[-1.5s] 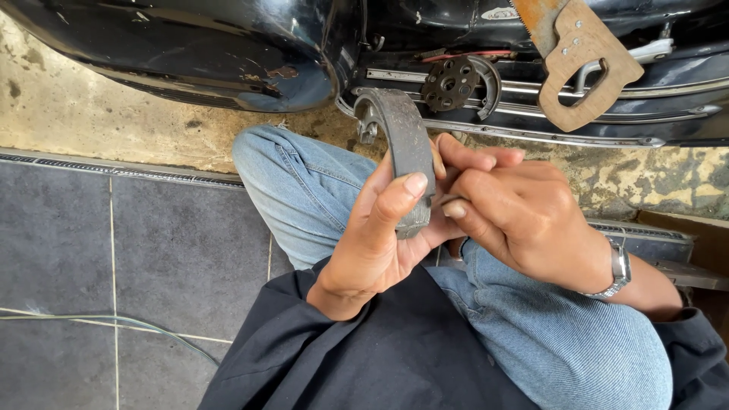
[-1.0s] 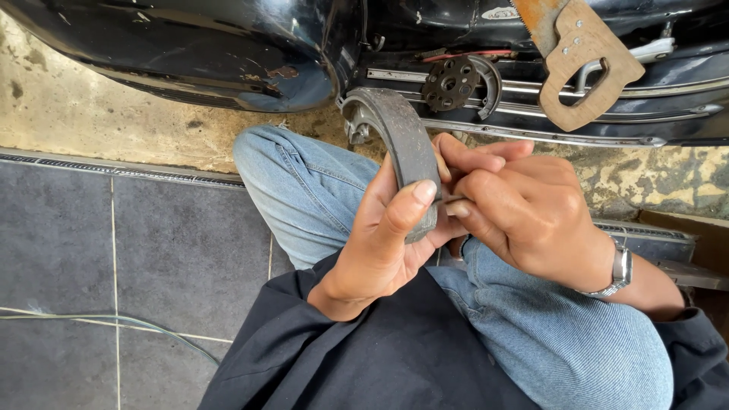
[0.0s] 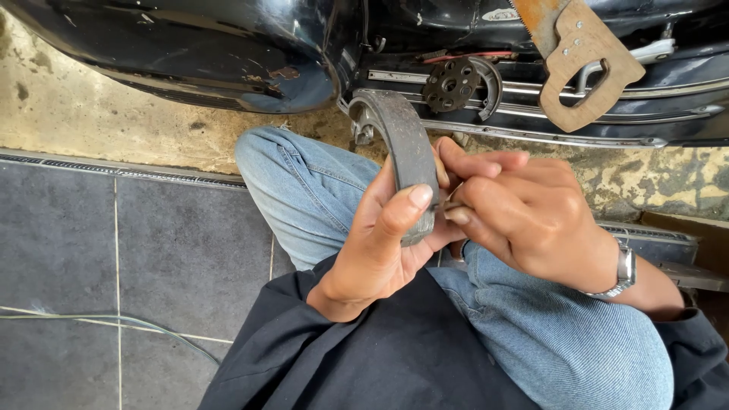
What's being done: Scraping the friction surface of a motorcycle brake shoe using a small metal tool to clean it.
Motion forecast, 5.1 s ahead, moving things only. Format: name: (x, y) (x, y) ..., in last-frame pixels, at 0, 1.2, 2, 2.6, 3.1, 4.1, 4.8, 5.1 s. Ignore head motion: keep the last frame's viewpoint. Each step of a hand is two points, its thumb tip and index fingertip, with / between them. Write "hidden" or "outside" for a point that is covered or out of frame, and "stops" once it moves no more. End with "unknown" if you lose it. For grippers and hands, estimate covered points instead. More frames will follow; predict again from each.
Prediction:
small thin metal scraper: (449, 205) (445, 217) (439, 215) (435, 218) (438, 217) (438, 224) (445, 206) (441, 218)
left hand: (429, 195)/(439, 188) (417, 191)/(440, 183) (422, 183)/(462, 184) (425, 182)/(463, 173) (427, 185)/(447, 172) (429, 187)/(455, 173) (427, 199)/(443, 184) (431, 196)/(459, 169)
right hand: (452, 204)/(467, 206) (448, 212)/(458, 204) (445, 215)/(458, 210) (445, 217)/(450, 212) (447, 214)/(452, 212) (440, 220)/(450, 215) (448, 207)/(455, 203) (442, 215)/(457, 214)

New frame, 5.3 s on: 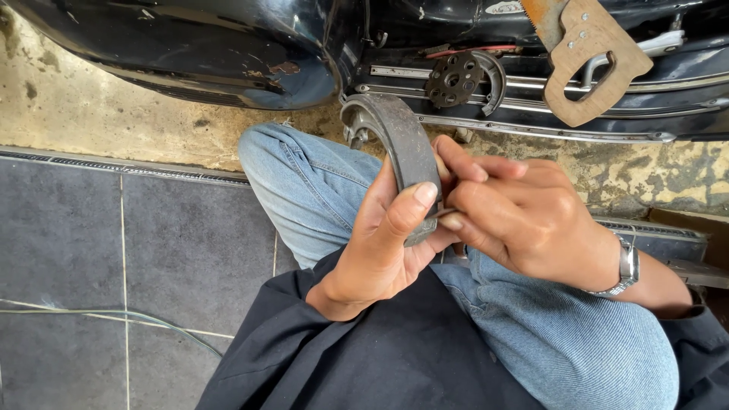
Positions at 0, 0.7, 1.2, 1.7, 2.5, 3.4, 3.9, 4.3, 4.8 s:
curved grey brake shoe: (412, 157) (412, 157) (413, 155) (411, 157) (405, 157) (409, 158) (411, 158) (412, 150) (422, 135)
small thin metal scraper: (444, 212) (444, 201) (444, 195) (435, 218) (432, 210) (437, 201) (444, 195) (447, 184) (453, 171)
left hand: (435, 194)/(464, 168) (436, 192)/(467, 154) (434, 185)/(472, 157) (434, 188)/(459, 169) (423, 183)/(451, 170) (429, 189)/(452, 146) (433, 192)/(467, 151) (431, 177)/(464, 128) (441, 161)/(479, 131)
right hand: (445, 207)/(460, 206) (446, 201)/(455, 195) (446, 198)/(458, 194) (444, 214)/(451, 213) (434, 206)/(444, 202) (439, 202)/(444, 193) (444, 199)/(450, 195) (449, 191)/(451, 189) (456, 182)/(461, 173)

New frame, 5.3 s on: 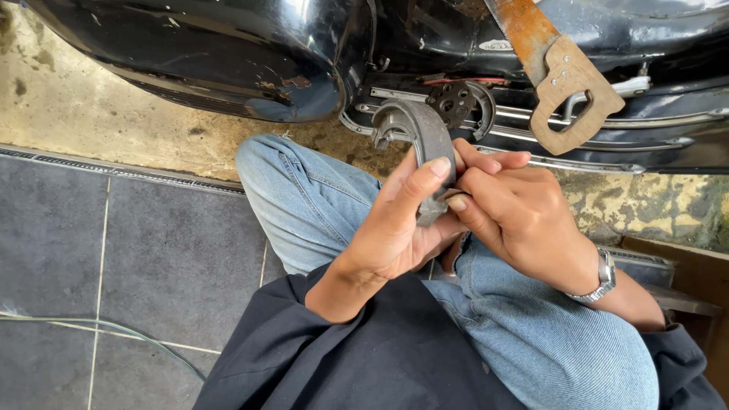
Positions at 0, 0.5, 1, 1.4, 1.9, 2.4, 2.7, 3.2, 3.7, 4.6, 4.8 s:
curved grey brake shoe: (434, 146) (447, 154) (445, 177) (445, 186) (448, 184) (429, 150) (389, 151) (399, 226) (440, 216) (468, 201) (477, 189)
small thin metal scraper: (453, 192) (474, 220) (530, 282) (528, 271) (493, 240) (507, 204) (507, 198) (523, 208) (539, 219) (559, 202) (562, 184)
left hand: (449, 170)/(485, 162) (452, 184)/(476, 183) (450, 236)/(472, 225) (434, 217)/(480, 212) (450, 213)/(486, 202) (439, 186)/(466, 143) (441, 201)/(443, 171) (453, 264)/(448, 217) (412, 302)/(409, 297) (490, 247)/(494, 193) (507, 239)/(510, 179)
right hand: (456, 196)/(460, 190) (474, 219)/(474, 220) (534, 275)/(512, 276) (522, 250)/(514, 274) (490, 235)/(495, 234) (497, 197)/(495, 208) (497, 191)/(491, 203) (461, 274)/(490, 204) (471, 247)/(490, 200) (559, 191)/(553, 196) (569, 147)/(564, 159)

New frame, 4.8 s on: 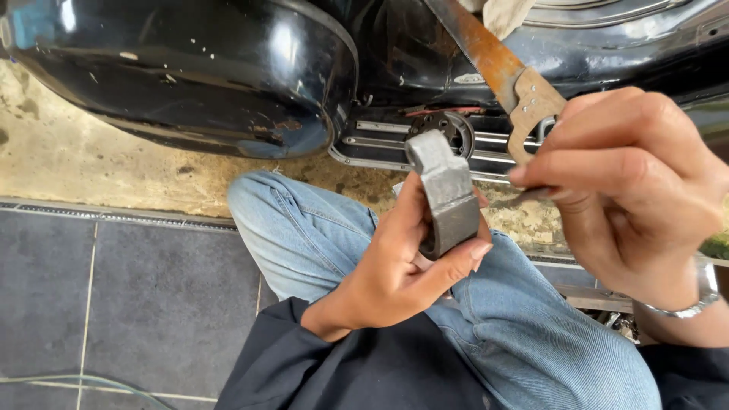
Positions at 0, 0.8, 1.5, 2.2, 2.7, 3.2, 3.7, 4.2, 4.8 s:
curved grey brake shoe: (449, 205) (467, 218) (472, 225) (468, 218) (467, 222) (458, 214) (468, 212) (457, 204) (458, 203)
small thin metal scraper: (526, 197) (490, 204) hidden hidden hidden hidden (485, 201) hidden hidden
left hand: (481, 251)/(479, 194) (458, 244)/(487, 195) (472, 258)/(492, 214) (470, 258)/(485, 208) (464, 257)/(479, 224) (456, 243)/(475, 205) (455, 234)/(481, 207) (449, 224)/(468, 202) (450, 223)/(470, 198)
right hand: (530, 161)/(527, 173) (488, 195)/(492, 193) (502, 213)/(503, 227) (490, 221)/(491, 230) (500, 205)/(499, 217) (478, 217)/(479, 215) (478, 191)/(487, 185) (471, 192)/(476, 185) (469, 192)/(474, 187)

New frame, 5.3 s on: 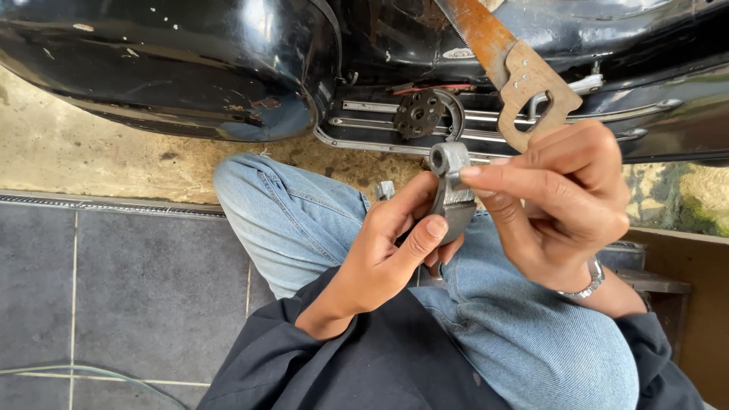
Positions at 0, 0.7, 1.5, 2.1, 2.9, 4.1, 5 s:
curved grey brake shoe: (456, 199) (445, 204) (456, 209) (439, 216) (439, 212) (435, 210) (428, 213)
small thin metal scraper: (478, 190) (487, 185) (496, 179) hidden hidden hidden (461, 196)
left hand: (445, 221)/(464, 206) (427, 222)/(459, 206) (433, 231)/(472, 197) (463, 243)/(463, 195) (463, 236)/(459, 189) (460, 235)/(456, 192) (452, 240)/(441, 217)
right hand: (468, 176)/(473, 174) (459, 181)/(465, 180) (511, 156)/(519, 160) (479, 188)/(483, 205) (475, 196)/(477, 208) (471, 188)/(470, 201) (470, 197)/(466, 207)

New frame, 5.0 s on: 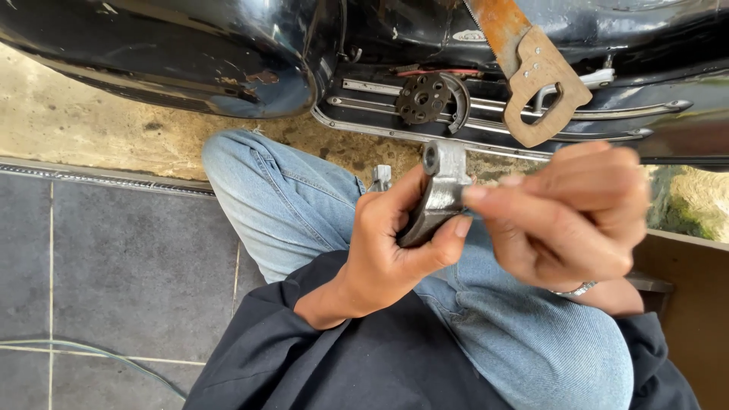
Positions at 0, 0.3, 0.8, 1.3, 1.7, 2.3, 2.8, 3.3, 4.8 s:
small thin metal scraper: (475, 183) (478, 187) (485, 189) (479, 182) (465, 188) (464, 185) (466, 184) (456, 190) (459, 186)
left hand: (464, 229)/(453, 204) (466, 233)/(461, 199) (472, 233)/(462, 199) (471, 235)/(464, 192) (460, 231)/(457, 197) (461, 230)/(457, 191) (461, 232)/(458, 202) (466, 225)/(456, 201) (457, 234)/(450, 211)
right hand: (483, 185)/(481, 195) (495, 168)/(493, 179) (500, 174)/(505, 181) (502, 164)/(501, 173) (477, 180)/(484, 182) (476, 176)/(485, 177) (476, 177)/(484, 178) (468, 186)/(472, 189) (475, 182)/(482, 190)

